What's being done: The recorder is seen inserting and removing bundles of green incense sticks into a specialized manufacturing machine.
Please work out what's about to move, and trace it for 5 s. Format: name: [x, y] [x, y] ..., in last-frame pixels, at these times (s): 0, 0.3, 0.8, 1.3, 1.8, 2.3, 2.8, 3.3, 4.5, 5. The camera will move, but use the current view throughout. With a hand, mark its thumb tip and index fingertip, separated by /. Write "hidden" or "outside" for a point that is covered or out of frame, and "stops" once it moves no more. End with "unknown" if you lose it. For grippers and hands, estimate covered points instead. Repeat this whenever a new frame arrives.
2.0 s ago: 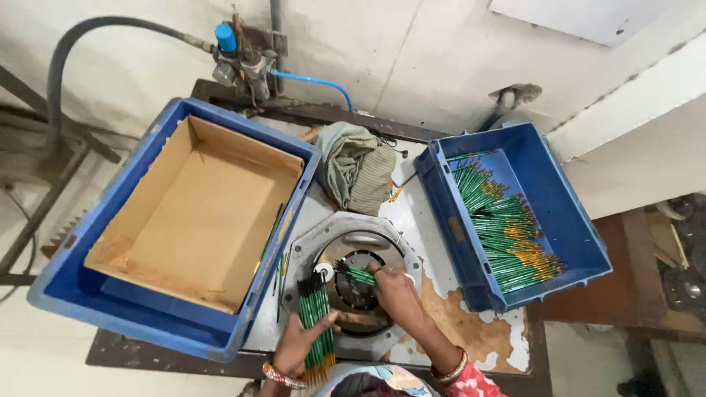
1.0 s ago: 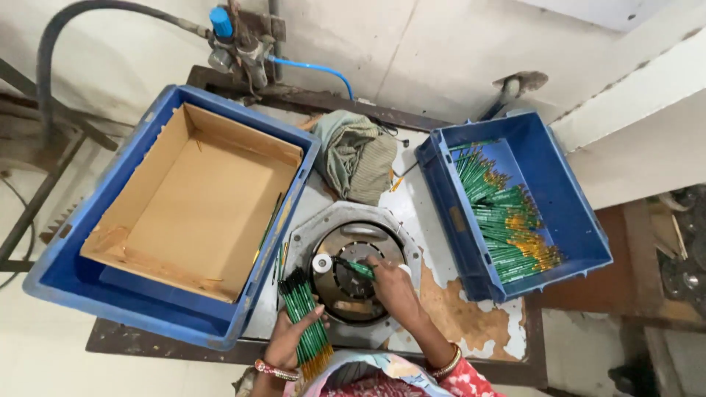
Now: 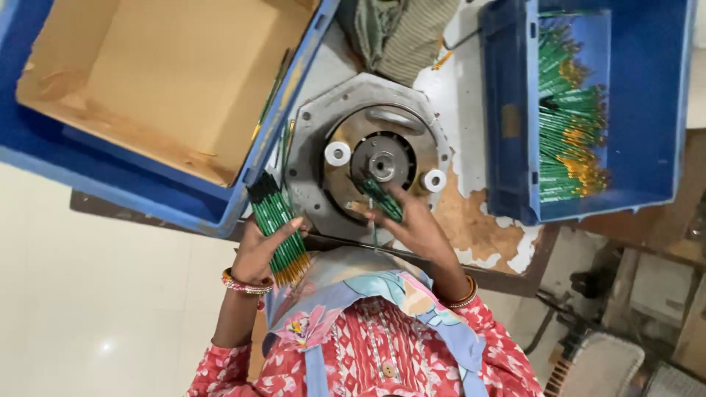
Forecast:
large bundle of green sticks: [277, 228] [281, 239] [319, 237] [307, 220] [316, 223] [308, 219] [318, 221] [311, 213] [319, 218] [315, 224]
small bundle of green sticks: [383, 198] [331, 149] [410, 208] [402, 178] [399, 204] [390, 169] [408, 210] [394, 162] [452, 196] [416, 182]
left hand: [295, 222]/[292, 215] [300, 233]/[300, 232] [342, 251]/[339, 242] [327, 211]/[324, 201] [338, 231]/[337, 221] [321, 215]/[324, 206] [342, 225]/[339, 208] [326, 210]/[327, 200] [340, 219]/[338, 207] [332, 217]/[331, 209]
right hand: [373, 211]/[378, 187] [325, 175]/[332, 158] [394, 218]/[395, 212] [413, 192]/[418, 176] [393, 190]/[389, 183] [399, 186]/[399, 167] [380, 220]/[382, 207] [393, 180]/[392, 163] [408, 205]/[410, 194] [402, 186]/[406, 166]

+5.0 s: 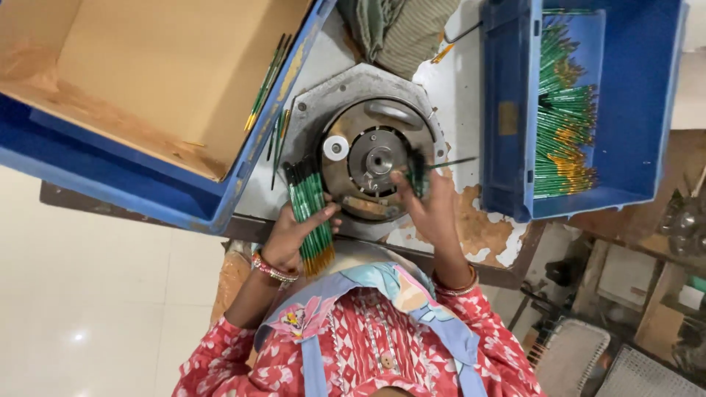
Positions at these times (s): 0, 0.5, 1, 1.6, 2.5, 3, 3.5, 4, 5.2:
large bundle of green sticks: [310, 215] [328, 217] [325, 217] [330, 221] [326, 225] [319, 221] [321, 227] [307, 216] [306, 217]
small bundle of green sticks: [417, 176] [398, 180] [400, 179] [415, 170] [418, 170] [599, 128] hidden hidden hidden
small bundle of green sticks: hidden hidden hidden hidden hidden [365, 174] [384, 201] [399, 172] [405, 166]
left hand: [329, 208]/[328, 200] [351, 230]/[347, 212] [352, 226]/[342, 206] [355, 242]/[347, 217] [351, 242]/[344, 218] [338, 234]/[336, 212] [340, 239]/[340, 220] [320, 215]/[321, 197] [322, 217]/[323, 205]
right hand: [403, 179]/[408, 159] [375, 188]/[371, 186] [383, 185]/[380, 171] [395, 173]/[398, 159] [397, 171]/[400, 161] [598, 151]/[594, 135] [387, 198]/[380, 200] [402, 174]/[401, 171] [390, 167]/[385, 161]

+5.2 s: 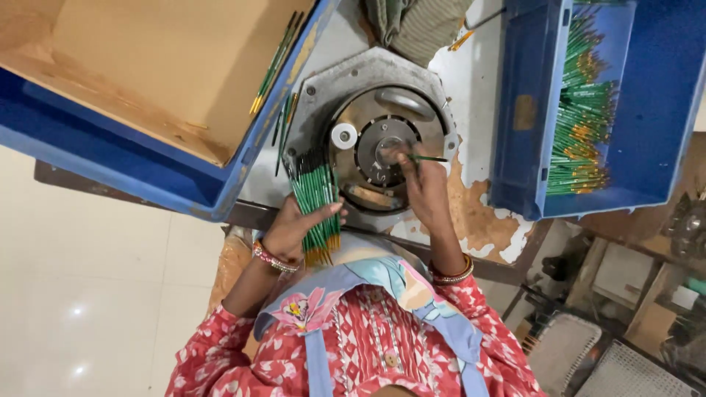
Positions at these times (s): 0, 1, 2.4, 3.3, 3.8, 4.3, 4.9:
large bundle of green sticks: [316, 207] [330, 201] [305, 196] [304, 193] [316, 185] [304, 192] [306, 187]
small bundle of green sticks: [419, 158] [360, 199] [377, 141] [377, 138] [357, 184] [376, 138] [380, 140]
left hand: [331, 209]/[333, 196] [347, 214]/[342, 201] [318, 190]/[319, 178] [320, 176]/[323, 174] [335, 199]/[344, 190] [317, 187]/[319, 178] [326, 180]/[326, 173]
right hand: [404, 159]/[399, 152] [382, 198]/[379, 183] [389, 149]/[387, 133] [400, 159]/[397, 137] [372, 190]/[370, 176] [394, 156]/[394, 136] [400, 156]/[399, 142]

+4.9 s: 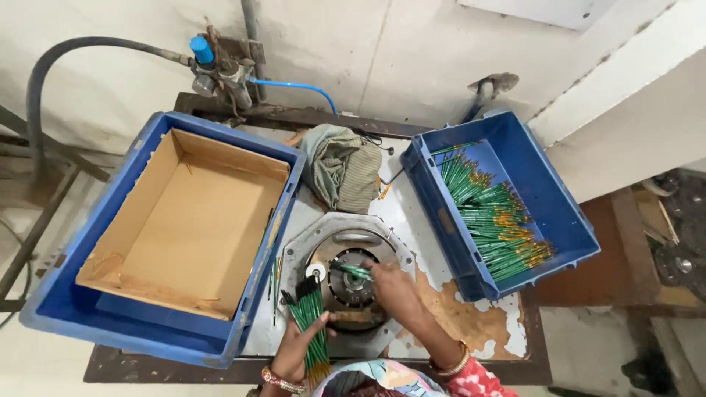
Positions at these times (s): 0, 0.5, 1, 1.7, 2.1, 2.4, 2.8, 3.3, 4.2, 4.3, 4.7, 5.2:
large bundle of green sticks: [310, 328] [314, 325] [312, 329] [311, 324] [314, 321] [314, 327] [318, 334] [324, 336] [334, 345] [332, 339] [315, 342] [329, 334]
small bundle of green sticks: [355, 271] [356, 288] [352, 271] [354, 265] [361, 274] [392, 267] [364, 273] [409, 253] [396, 295] [403, 292] [373, 279] [371, 310]
single green stick: hidden hidden hidden hidden hidden hidden hidden [417, 255] [417, 232] stops
left hand: [324, 317]/[324, 312] [330, 328]/[322, 309] [322, 323]/[319, 311] [325, 315]/[326, 307] [332, 323]/[329, 310] [328, 316]/[328, 310] [330, 324]/[330, 313] [337, 333]/[333, 320] [354, 349]/[352, 341] [349, 336]/[346, 328] [328, 329]/[327, 321] [349, 341]/[344, 332]
right hand: [373, 279]/[369, 269] [349, 296]/[351, 287] [370, 278]/[364, 260] [375, 274]/[369, 257] [355, 290]/[353, 268] [374, 282]/[374, 273] [377, 278]/[371, 261] [395, 264]/[393, 269] [394, 306]/[385, 298] [401, 304]/[388, 293] [389, 290]/[384, 269] [371, 312]/[369, 303]

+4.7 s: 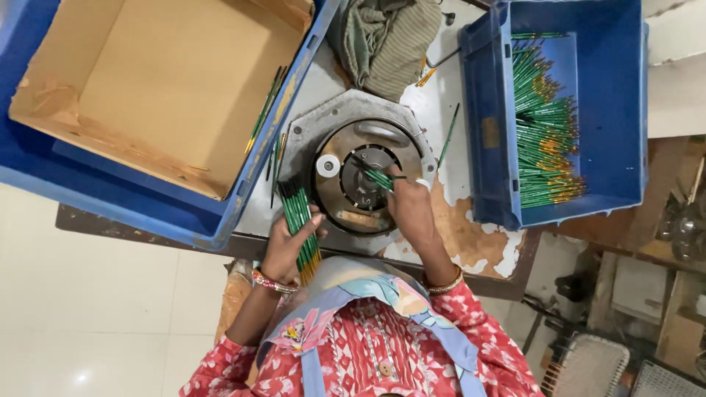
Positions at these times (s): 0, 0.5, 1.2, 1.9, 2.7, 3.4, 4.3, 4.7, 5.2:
large bundle of green sticks: [300, 229] [316, 225] [314, 226] [304, 229] [301, 227] [320, 224] [310, 224] [307, 235] [309, 224]
small bundle of green sticks: [377, 176] [369, 211] [398, 183] [372, 176] [393, 181] [384, 214] [419, 194] [369, 181] [381, 177]
left hand: [316, 219]/[315, 210] [337, 236]/[333, 226] [332, 229]/[330, 219] [321, 226]/[320, 215] [319, 216]/[318, 207] [335, 235]/[336, 219] [324, 222]/[324, 214] [321, 232]/[323, 219] [322, 219]/[325, 215]
right hand: [392, 192]/[393, 169] [370, 214]/[368, 204] [383, 192]/[382, 176] [384, 185]/[380, 162] [400, 184]/[406, 170] [379, 223]/[376, 211] [385, 200]/[393, 188] [380, 190]/[379, 171] [391, 194]/[392, 174]

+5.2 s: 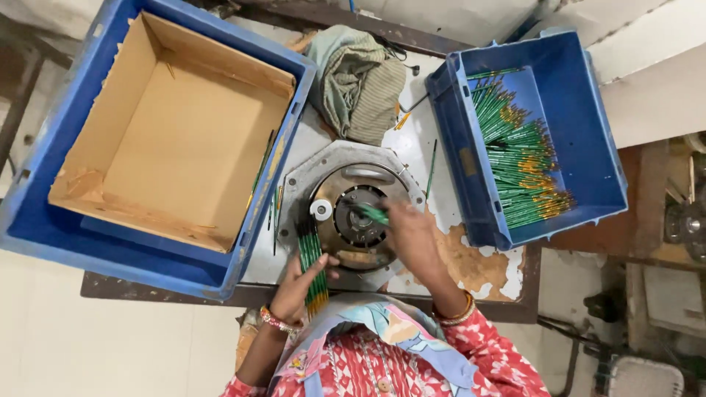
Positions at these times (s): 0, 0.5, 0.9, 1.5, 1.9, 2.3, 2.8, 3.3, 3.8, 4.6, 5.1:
large bundle of green sticks: [312, 265] [310, 271] [322, 278] [325, 273] [314, 276] [322, 277] [318, 274] [316, 267] [314, 269] [316, 271] [318, 273]
small bundle of green sticks: [372, 214] [371, 234] [365, 221] [349, 261] [359, 220] [349, 268] [360, 220] [401, 229] [364, 218] [365, 222] [352, 221]
left hand: [324, 259]/[327, 255] [329, 275]/[329, 265] [332, 270]/[334, 259] [342, 277]/[342, 265] [321, 269]/[324, 256] [339, 283]/[345, 277] [328, 273]/[330, 264] [326, 263]/[328, 254] [328, 272]/[331, 265] stops
right hand: [383, 228]/[381, 210] [362, 244]/[360, 226] [388, 232]/[379, 210] [362, 265]/[359, 248] [374, 231]/[371, 212] [358, 268]/[356, 249] [374, 231]/[372, 211] [380, 240]/[380, 222] [365, 236]/[364, 216] [372, 237]/[368, 219] [375, 230]/[370, 207]

